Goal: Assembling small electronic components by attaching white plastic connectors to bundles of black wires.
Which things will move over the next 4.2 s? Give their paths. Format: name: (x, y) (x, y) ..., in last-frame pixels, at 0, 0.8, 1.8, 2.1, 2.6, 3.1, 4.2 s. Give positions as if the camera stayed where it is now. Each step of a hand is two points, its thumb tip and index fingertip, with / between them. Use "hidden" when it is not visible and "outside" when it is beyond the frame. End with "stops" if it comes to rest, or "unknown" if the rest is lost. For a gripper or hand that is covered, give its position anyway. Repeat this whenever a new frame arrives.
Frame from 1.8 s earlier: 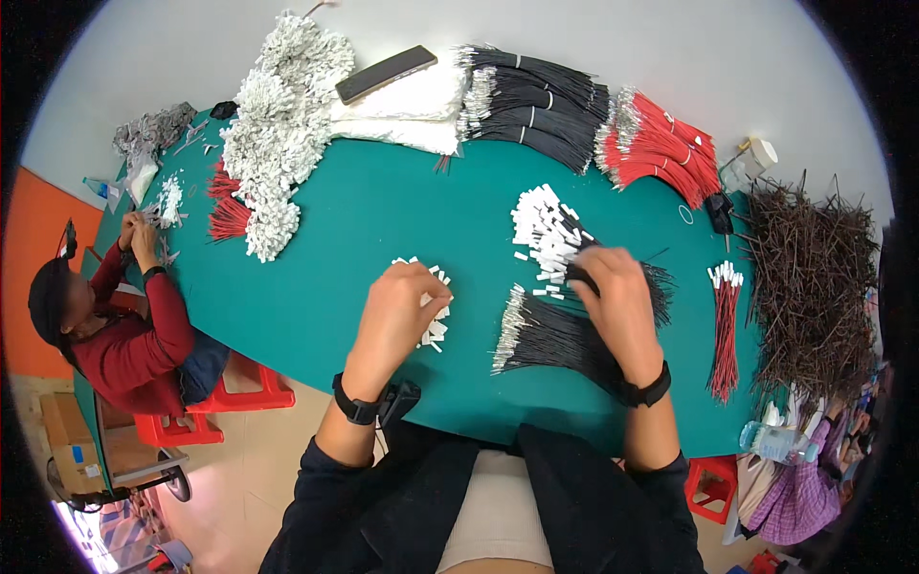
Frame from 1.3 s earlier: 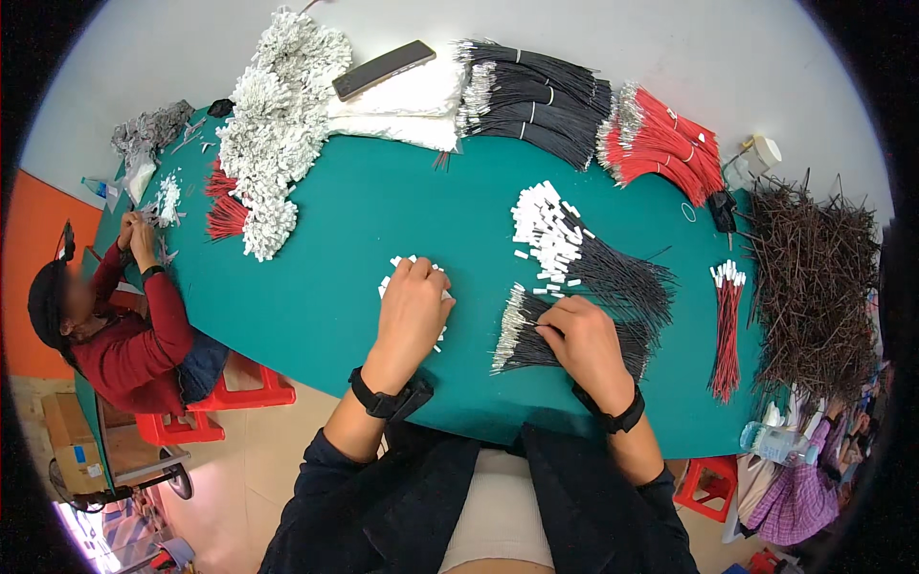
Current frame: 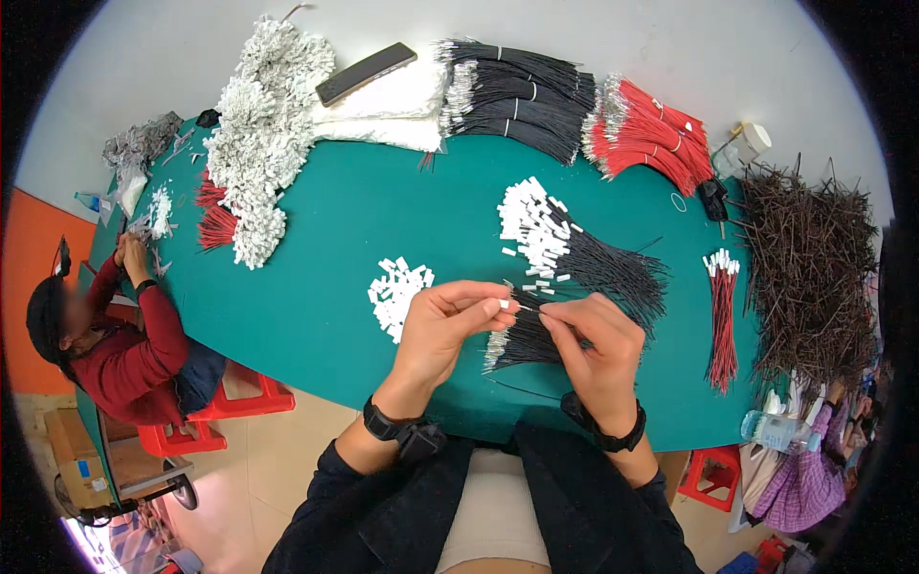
white plastic connector: (504, 304) (506, 305) (504, 309) (506, 315) (510, 321) (514, 324) hidden
thin black wire: (563, 319) (561, 326) (563, 327) (560, 333) (557, 336) (556, 337) (582, 264)
left hand: (490, 298)/(504, 286) (495, 296)/(507, 290) (500, 309)/(508, 297) (497, 315)/(505, 306) (501, 327)/(507, 316) (507, 327)/(511, 317) (487, 289)/(488, 276)
right hand: (547, 318)/(551, 308) (545, 324)/(547, 315) (544, 326)/(547, 319) (542, 332)/(545, 323) (539, 332)/(540, 324) (540, 329)/(536, 320) (572, 258)/(572, 252)

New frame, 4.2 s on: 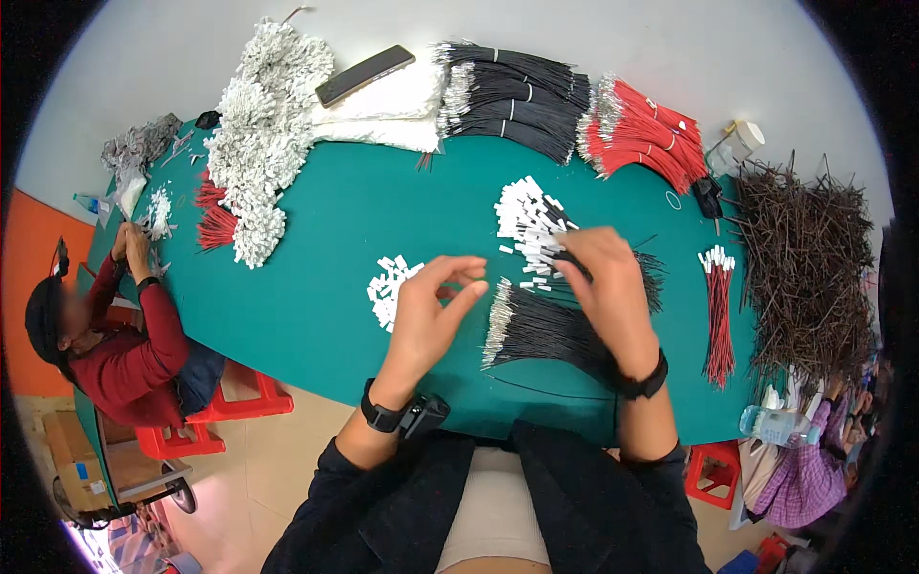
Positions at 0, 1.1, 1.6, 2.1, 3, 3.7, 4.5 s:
bunch of black wires with white connectors: (554, 234) (554, 234) (554, 234) (586, 254) (582, 237) (571, 221) (576, 210)
thin black wire: hidden hidden hidden hidden (561, 304) (569, 304) (604, 293)
left hand: (484, 286)/(484, 272) (457, 300)/(455, 287) (491, 298)/(489, 288) (560, 287)/(581, 251) (567, 253)/(571, 205) (518, 185)/(496, 170) (461, 221)/(464, 213)
right hand: (567, 254)/(567, 248) (543, 360)/(552, 350) outside outside (570, 318)/(578, 292) (578, 308)/(580, 306) (605, 298)/(606, 291)

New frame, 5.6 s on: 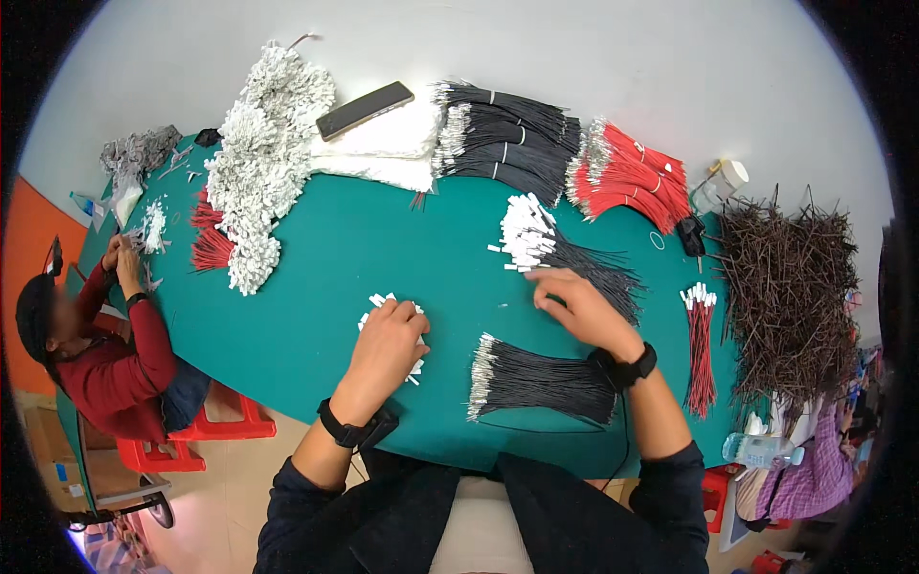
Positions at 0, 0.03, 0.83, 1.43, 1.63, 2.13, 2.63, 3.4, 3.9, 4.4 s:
white plastic connector: hidden hidden hidden (478, 339) (503, 333) (505, 339) stops
left hand: (421, 350)/(422, 333) (421, 350)/(422, 332) (416, 348)/(414, 332) (468, 344)/(477, 335) (485, 331)/(509, 323) (492, 335)/(505, 329) (495, 341)/(501, 329) (497, 345)/(497, 332) stops
right hand: (540, 306)/(543, 305) (543, 310)/(545, 309) (553, 363)/(556, 357) (542, 350)/(545, 340) (547, 352)/(552, 342) (547, 354)/(553, 344) (549, 360)/(552, 350) stops

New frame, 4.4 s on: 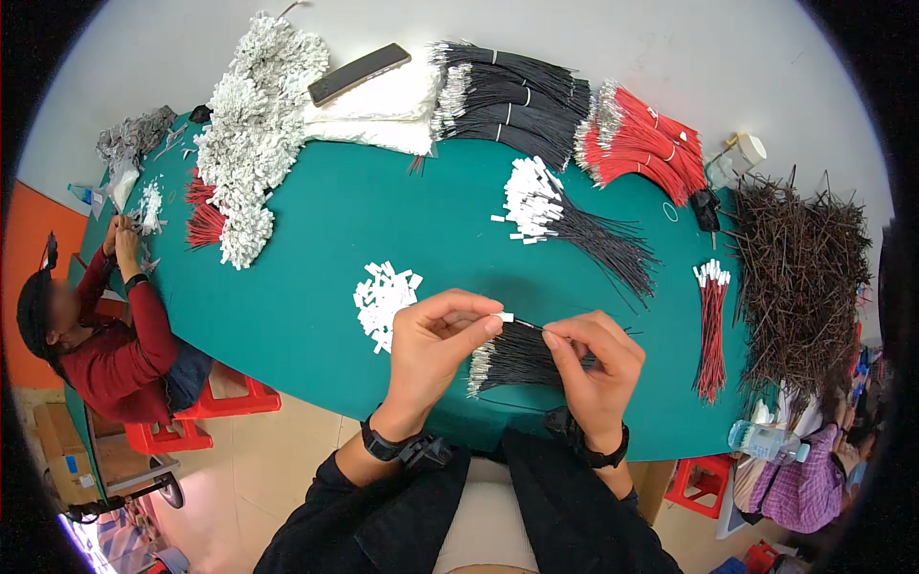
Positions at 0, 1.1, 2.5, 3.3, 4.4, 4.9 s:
white plastic connector: (505, 317) (512, 330) (528, 273) stops
thin black wire: (569, 339) (567, 341) (578, 295) (588, 297) stops
white plastic connector: hidden hidden hidden (430, 293) (493, 303) (501, 302)
thin black wire: hidden hidden hidden (559, 351) (566, 321) (566, 325)
left hand: (495, 323)/(493, 306) (500, 331)/(502, 323) (421, 282)/(417, 269) (440, 295)/(438, 287) (485, 298)/(491, 287) (485, 298)/(486, 297)
right hand: (548, 335)/(553, 327) (539, 334)/(542, 328) (556, 309)/(560, 294) (539, 343)/(539, 337) (550, 317)/(552, 308) (547, 320)/(551, 314)

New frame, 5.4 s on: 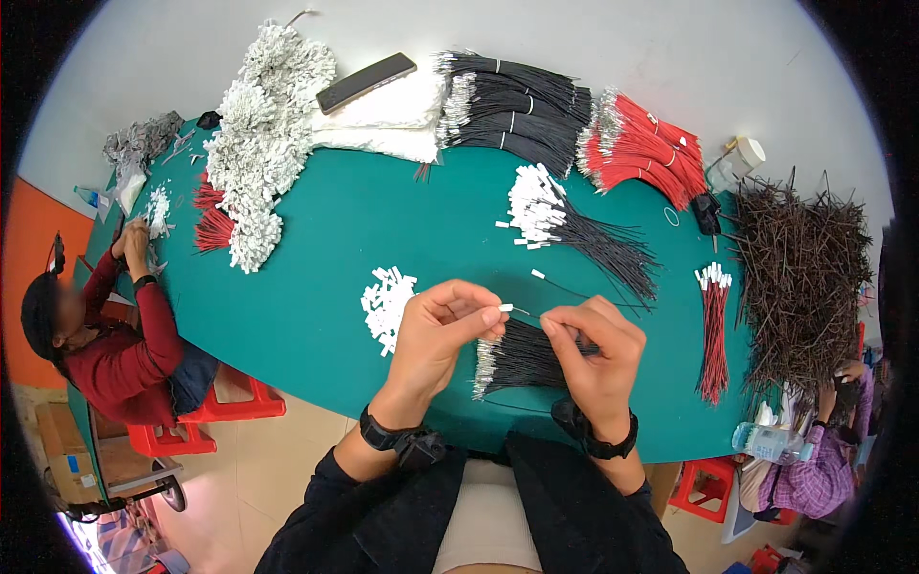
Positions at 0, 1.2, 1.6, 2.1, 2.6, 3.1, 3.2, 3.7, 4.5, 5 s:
white plastic connector: (505, 307) (514, 326) (513, 325) (534, 253) stops
thin black wire: (567, 326) (557, 338) (556, 337) (588, 276) stops
white plastic connector: hidden hidden hidden hidden (468, 316) (480, 318) (484, 320) (495, 322) (503, 329) (508, 334)
left hand: (492, 308)/(493, 301) (503, 332)/(507, 320) (503, 331)/(505, 320) (428, 340)/(428, 324) (452, 314)/(480, 316) (462, 310)/(491, 316) (466, 318)/(492, 311) (491, 328)/(494, 312) (497, 337)/(500, 323) (499, 337)/(502, 328)
right hand: (546, 320)/(552, 316) (531, 331)/(535, 323) (530, 334)/(533, 325) (537, 343)/(541, 330) (539, 346)/(539, 340) (542, 345)/(542, 336) (545, 345)/(545, 335) (549, 337)/(552, 326) (538, 340)/(540, 332) (534, 340)/(537, 330)

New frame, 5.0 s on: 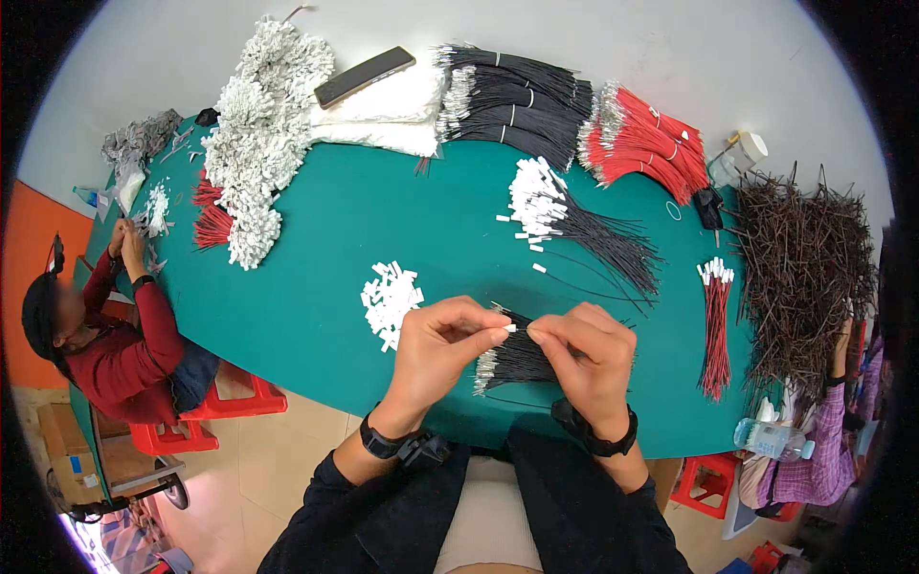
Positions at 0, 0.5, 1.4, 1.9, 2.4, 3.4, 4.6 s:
white plastic connector: (510, 329) (510, 329) (534, 253) stops
thin black wire: (560, 340) (556, 340) (589, 276) stops
white plastic connector: hidden hidden hidden (500, 288) (501, 296) (503, 305) (511, 322)
thin black wire: hidden hidden (547, 347) (572, 322) (572, 318) (566, 321) (553, 333)
left hand: (501, 332)/(504, 322) (503, 335)/(505, 323) (425, 271)/(421, 263) (498, 296)/(507, 277) (495, 303)/(502, 286) (494, 308)/(492, 296) (503, 328)/(504, 315)
right hand: (536, 334)/(539, 325) (532, 335)/(534, 325) (530, 342)/(534, 341) (555, 317)/(554, 309) (553, 314)/(556, 306) (544, 315)/(547, 313) (530, 328)/(532, 321)

